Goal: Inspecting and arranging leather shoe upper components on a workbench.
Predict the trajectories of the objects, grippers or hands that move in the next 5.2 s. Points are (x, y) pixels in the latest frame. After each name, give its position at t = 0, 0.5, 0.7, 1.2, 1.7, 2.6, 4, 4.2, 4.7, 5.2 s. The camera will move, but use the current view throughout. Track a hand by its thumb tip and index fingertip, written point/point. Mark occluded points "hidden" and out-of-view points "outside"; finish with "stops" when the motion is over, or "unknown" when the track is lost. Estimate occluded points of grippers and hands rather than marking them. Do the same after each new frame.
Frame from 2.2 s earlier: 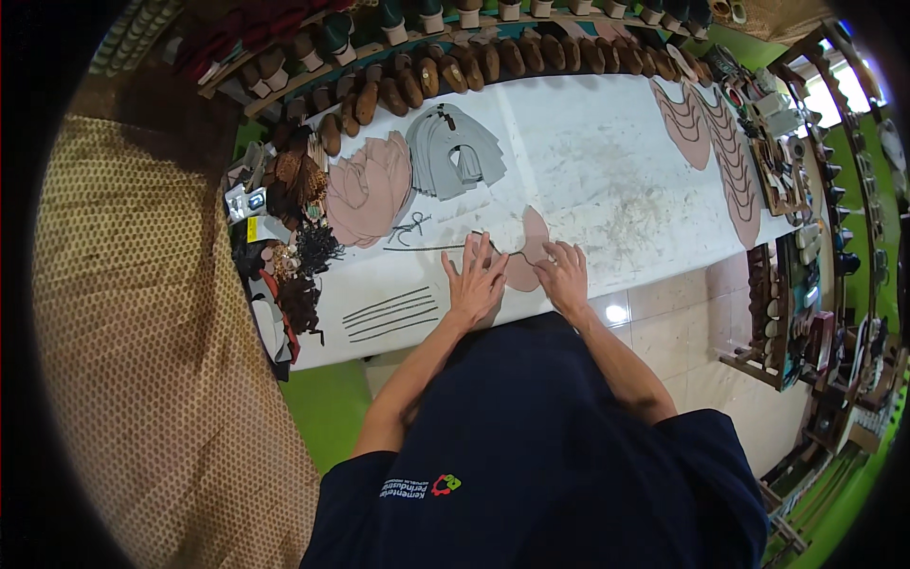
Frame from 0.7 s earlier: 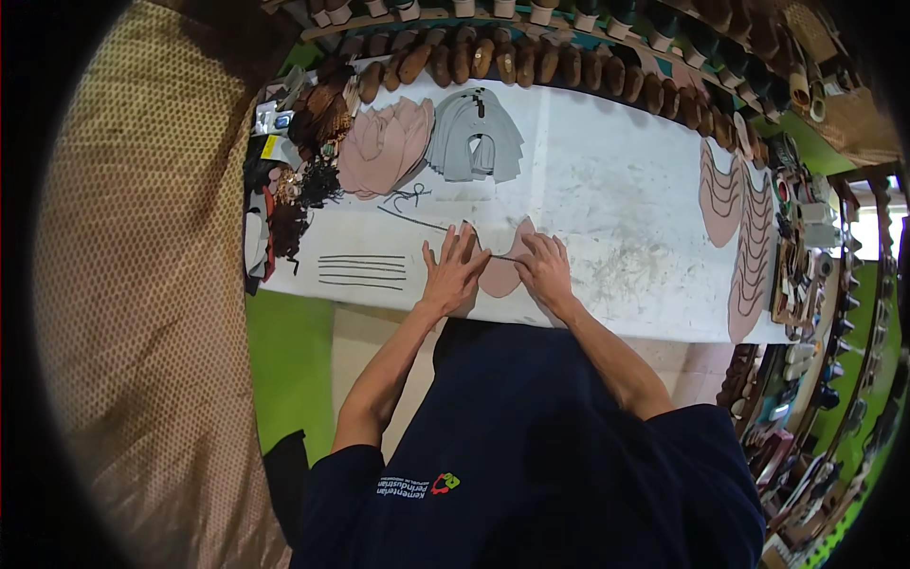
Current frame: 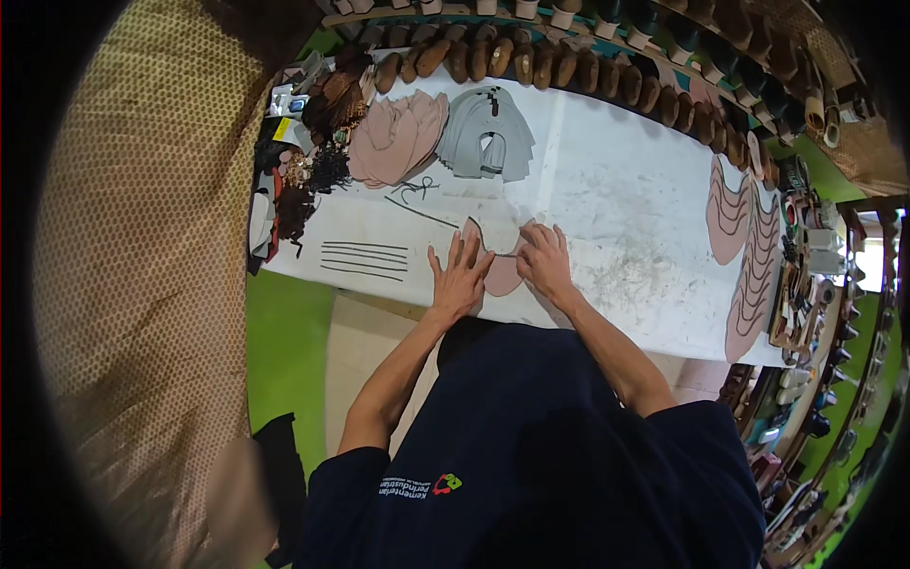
pink leather shoe upper: (502, 276) (504, 276) (506, 275) (511, 274) (515, 270) (517, 267) (520, 263) stops
left hand: (479, 277)/(496, 251) (481, 279)/(500, 252) (486, 276)/(503, 253) (493, 281)/(508, 253) (499, 282)/(509, 254) (504, 279)/(509, 252) (510, 273)/(515, 251) (511, 274)/(516, 251) (515, 271)/(517, 247) (520, 268)/(521, 242)
right hand: (522, 258)/(524, 255) (523, 256)/(524, 252) (522, 256)/(524, 253) (521, 252)/(523, 250) (528, 260)/(534, 249) (542, 242)/(542, 239) (534, 230)/(536, 227) stops

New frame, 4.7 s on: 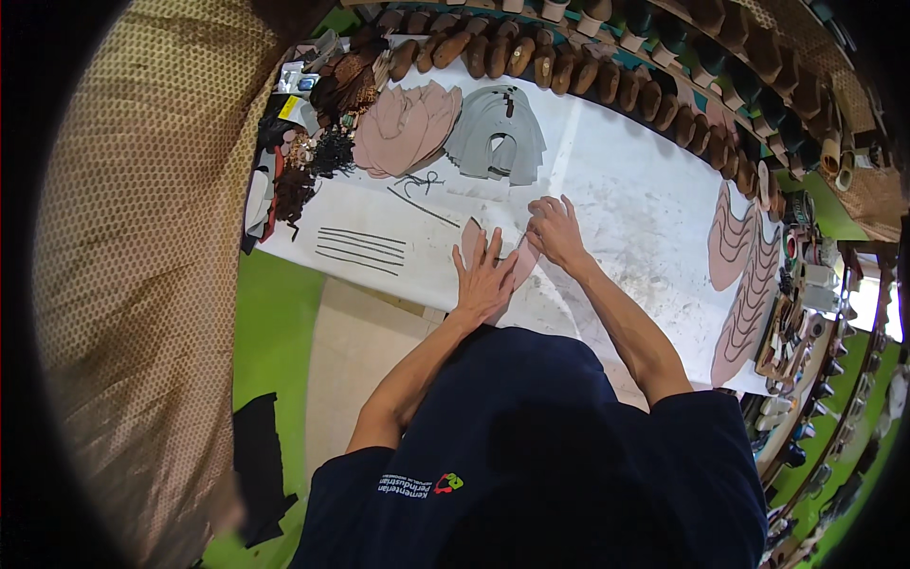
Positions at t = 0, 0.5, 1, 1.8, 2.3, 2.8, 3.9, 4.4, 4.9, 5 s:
pink leather shoe upper: (520, 266) (522, 264) (523, 265) (524, 262) (525, 263) (517, 271) (496, 277) (487, 270) (490, 272) (494, 273)
left hand: (512, 275)/(517, 252) (517, 273)/(521, 247) (517, 266)/(522, 242) (516, 258)/(523, 238) (520, 257)/(526, 235) (506, 264)/(507, 232) (479, 271)/(482, 246) (470, 248)/(477, 220) (471, 249)/(465, 212) (472, 251)/(465, 218)
right hand: (531, 234)/(533, 231) (529, 233)/(533, 231) (534, 237)/(537, 232) (534, 229)/(541, 226) (533, 230)/(539, 225) (555, 223)/(558, 219) (519, 279)/(510, 258) (492, 275)/(488, 252) (514, 265)/(531, 249) (523, 269)/(543, 256)

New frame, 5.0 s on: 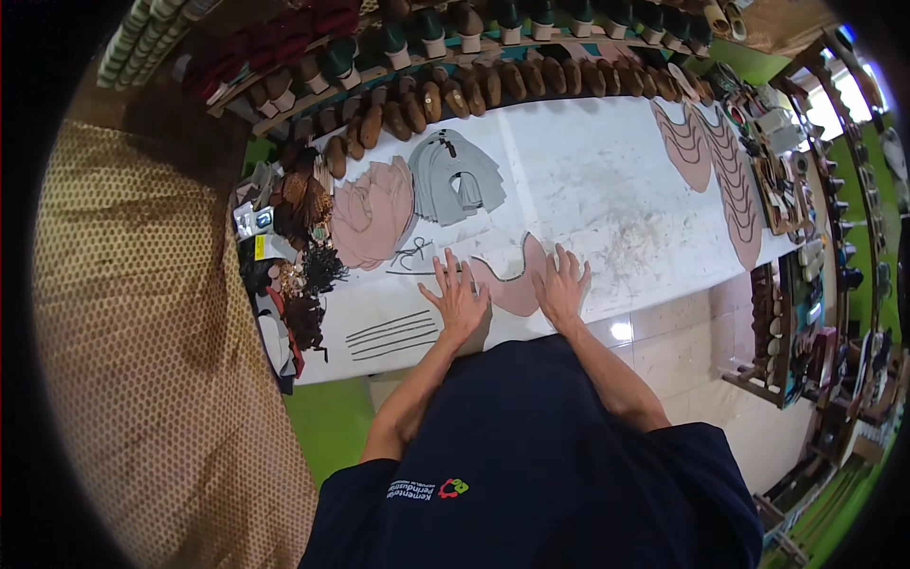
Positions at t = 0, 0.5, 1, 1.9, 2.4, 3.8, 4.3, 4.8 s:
pink leather shoe upper: (515, 294) (495, 294) (490, 289) (520, 294) (599, 273) (627, 259) (701, 230) (719, 189)
thin black trim strip: (508, 279) (487, 274) (482, 269) (511, 280) (586, 259) (610, 248) (687, 220) (700, 180)
left hand: (486, 287)/(464, 264) (479, 279)/(474, 277) (476, 277)/(471, 272) (478, 274)/(474, 274) (550, 248)/(541, 241) (571, 257)/(563, 256) (656, 228)/(649, 226) (668, 191)/(662, 188)
right hand: (537, 276)/(546, 256) (494, 278)/(498, 270) (498, 276)/(501, 264) (545, 264)/(550, 265) (613, 253)/(615, 251) (629, 247)/(632, 246) (695, 224)/(698, 222) (705, 182)/(706, 179)

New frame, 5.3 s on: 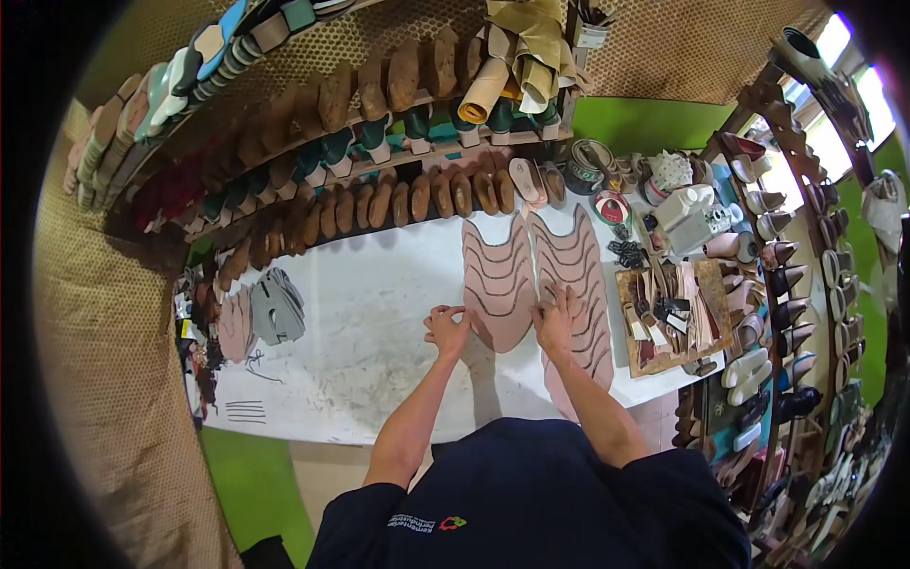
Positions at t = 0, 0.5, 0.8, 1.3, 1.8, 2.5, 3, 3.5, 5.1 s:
left hand: (471, 314)/(466, 312) (474, 312)/(469, 315) (473, 315)/(467, 319) (474, 314)/(468, 318) (474, 313)/(467, 317) (495, 338)/(478, 306) (451, 365)/(421, 333) (347, 422)/(313, 402) (255, 383)/(246, 369)
right hand: (530, 309)/(536, 307) (535, 307)/(540, 305) (535, 305)/(539, 304) (533, 311)/(538, 312) (534, 310)/(539, 311) (512, 333)/(521, 314) (469, 347)/(472, 335) (354, 401)/(356, 395) (248, 338)/(252, 331)

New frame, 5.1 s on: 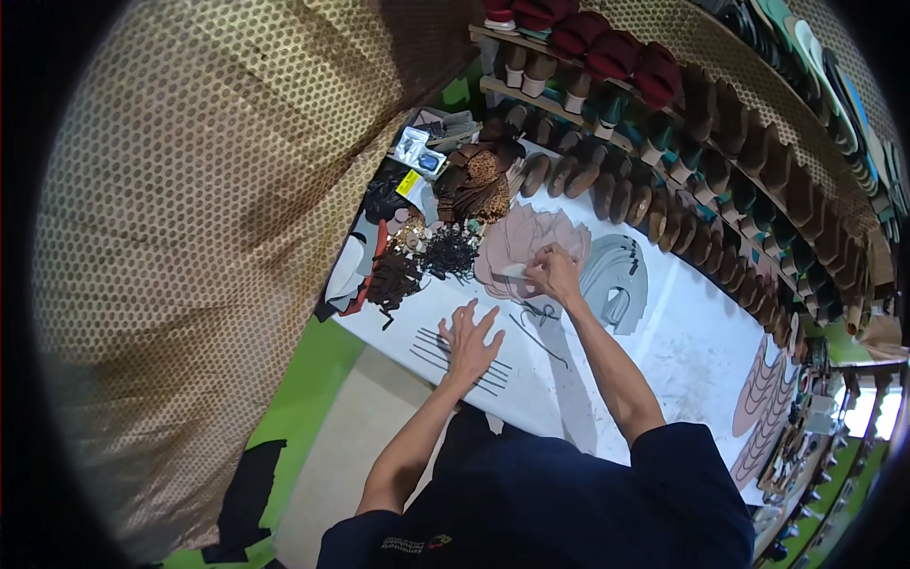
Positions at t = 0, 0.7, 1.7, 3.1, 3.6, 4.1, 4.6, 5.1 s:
pink leather shoe upper: (520, 262) (575, 223) (594, 402) (590, 406) (586, 409) (583, 395) stops
thin black trim strip: (483, 356) (483, 356) (482, 356) (582, 410) (603, 416) (607, 417) (607, 415) (613, 403)
left hand: (502, 336)/(496, 309) (524, 315)/(519, 284) (464, 339)/(467, 323) (546, 390)/(545, 384) (565, 392)/(570, 384) (562, 369)/(579, 359) stops
right hand: (526, 275)/(532, 269) (584, 219)/(596, 216) (571, 413)/(576, 409) (604, 431)/(607, 430) (623, 446)/(624, 443) (581, 387)/(583, 384) (579, 383)/(583, 379) (594, 370)/(597, 369)

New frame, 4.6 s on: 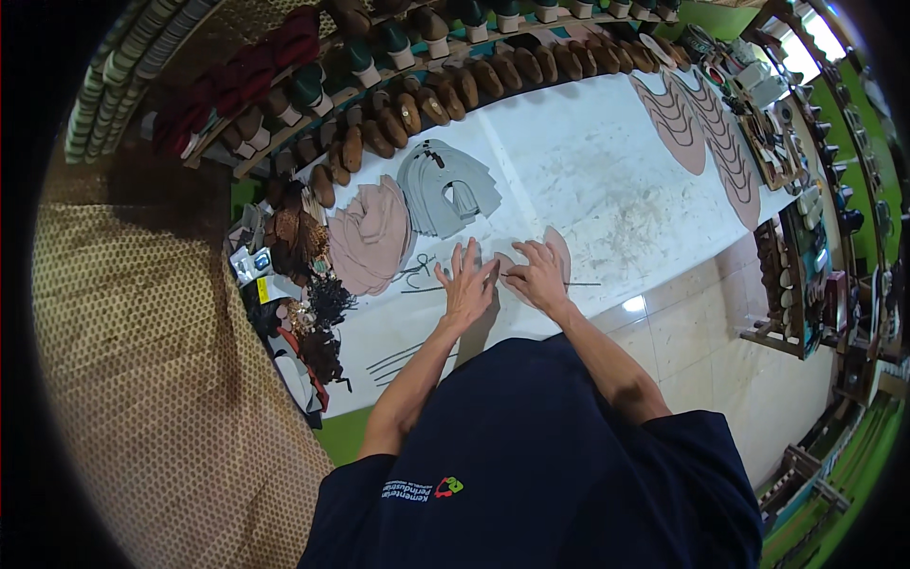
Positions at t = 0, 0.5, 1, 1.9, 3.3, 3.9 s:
thin black trim strip: (549, 282) (544, 269) (537, 266) (535, 265) (535, 270) (531, 274)
right hand: (510, 279)/(510, 272) (508, 258)/(511, 254) (505, 255)/(507, 252) (512, 259)/(515, 252) (521, 268)/(525, 269) (523, 279)/(531, 270)

